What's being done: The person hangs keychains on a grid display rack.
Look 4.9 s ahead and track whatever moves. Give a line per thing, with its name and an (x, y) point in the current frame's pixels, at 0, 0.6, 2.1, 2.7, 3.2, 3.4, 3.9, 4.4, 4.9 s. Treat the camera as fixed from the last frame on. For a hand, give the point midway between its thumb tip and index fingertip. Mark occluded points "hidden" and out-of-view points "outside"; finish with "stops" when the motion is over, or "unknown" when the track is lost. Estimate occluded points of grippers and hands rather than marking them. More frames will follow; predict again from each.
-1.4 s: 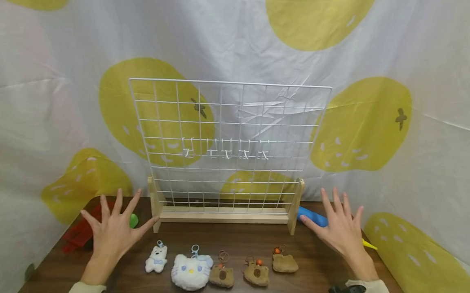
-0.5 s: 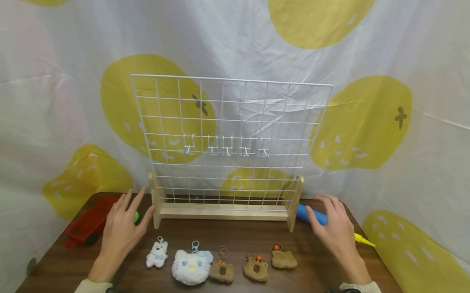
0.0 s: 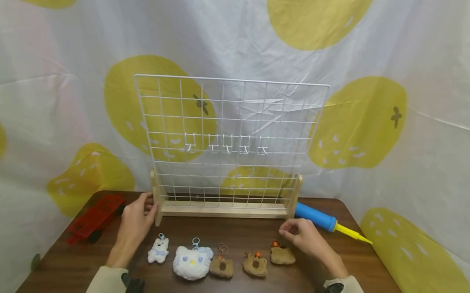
brown capybara plush keychain: (282, 256) (282, 256) (277, 242) (266, 219) (261, 205) (268, 197) (263, 180) (260, 178) (263, 176)
right hand: (280, 227) (278, 236) (278, 219) (275, 200) (272, 185) (270, 175) (270, 156) stops

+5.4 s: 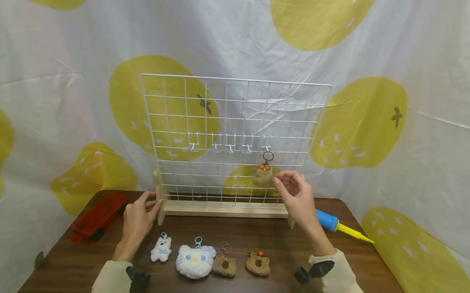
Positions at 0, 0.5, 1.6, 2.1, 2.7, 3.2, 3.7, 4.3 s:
brown capybara plush keychain: (258, 265) (258, 265) (258, 264) (258, 264) (258, 264) (256, 255) (255, 251) (251, 233)
right hand: (275, 178) (257, 226) (255, 242) (258, 242) (258, 242) (259, 229) (258, 224) (257, 213)

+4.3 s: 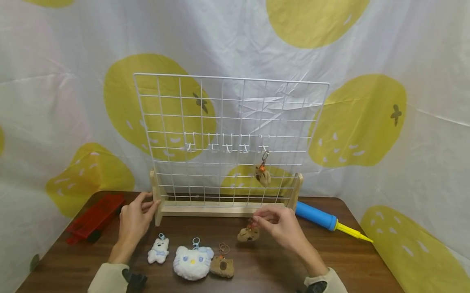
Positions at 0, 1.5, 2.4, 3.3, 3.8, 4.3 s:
brown capybara plush keychain: (248, 234) (244, 183) (242, 174) stops
right hand: (255, 213) (254, 159) (251, 153) (254, 164) (239, 204) (228, 237)

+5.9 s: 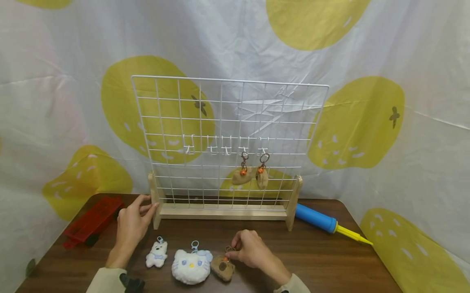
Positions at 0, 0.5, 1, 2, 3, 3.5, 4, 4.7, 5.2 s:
brown capybara plush keychain: (222, 268) (223, 267) (226, 261) (222, 235) (220, 204) (223, 187) (224, 180) stops
right hand: (232, 246) (233, 244) (232, 237) (230, 219) (230, 183) (232, 168) (233, 160) (233, 158) (234, 167)

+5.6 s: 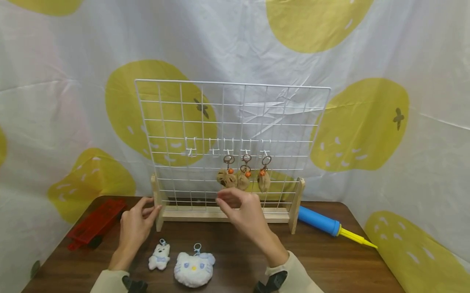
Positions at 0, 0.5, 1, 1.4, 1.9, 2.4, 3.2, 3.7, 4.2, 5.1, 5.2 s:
white Hello Kitty plush keychain: (194, 269) (194, 269) (194, 269) (194, 269) (194, 269) (194, 269) (195, 262) (196, 245) (200, 232) (205, 205) (205, 201)
right hand: (220, 196) (208, 223) (205, 231) (203, 235) (203, 239) (204, 240) (205, 229) (203, 214) (209, 200) (210, 179) (211, 175)

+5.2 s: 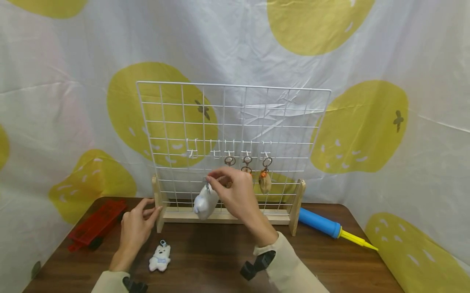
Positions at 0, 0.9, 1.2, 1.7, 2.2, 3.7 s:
white Hello Kitty plush keychain: (206, 203) (212, 182) stops
right hand: (212, 176) (220, 155) (220, 156) (220, 157) (214, 164) (179, 238)

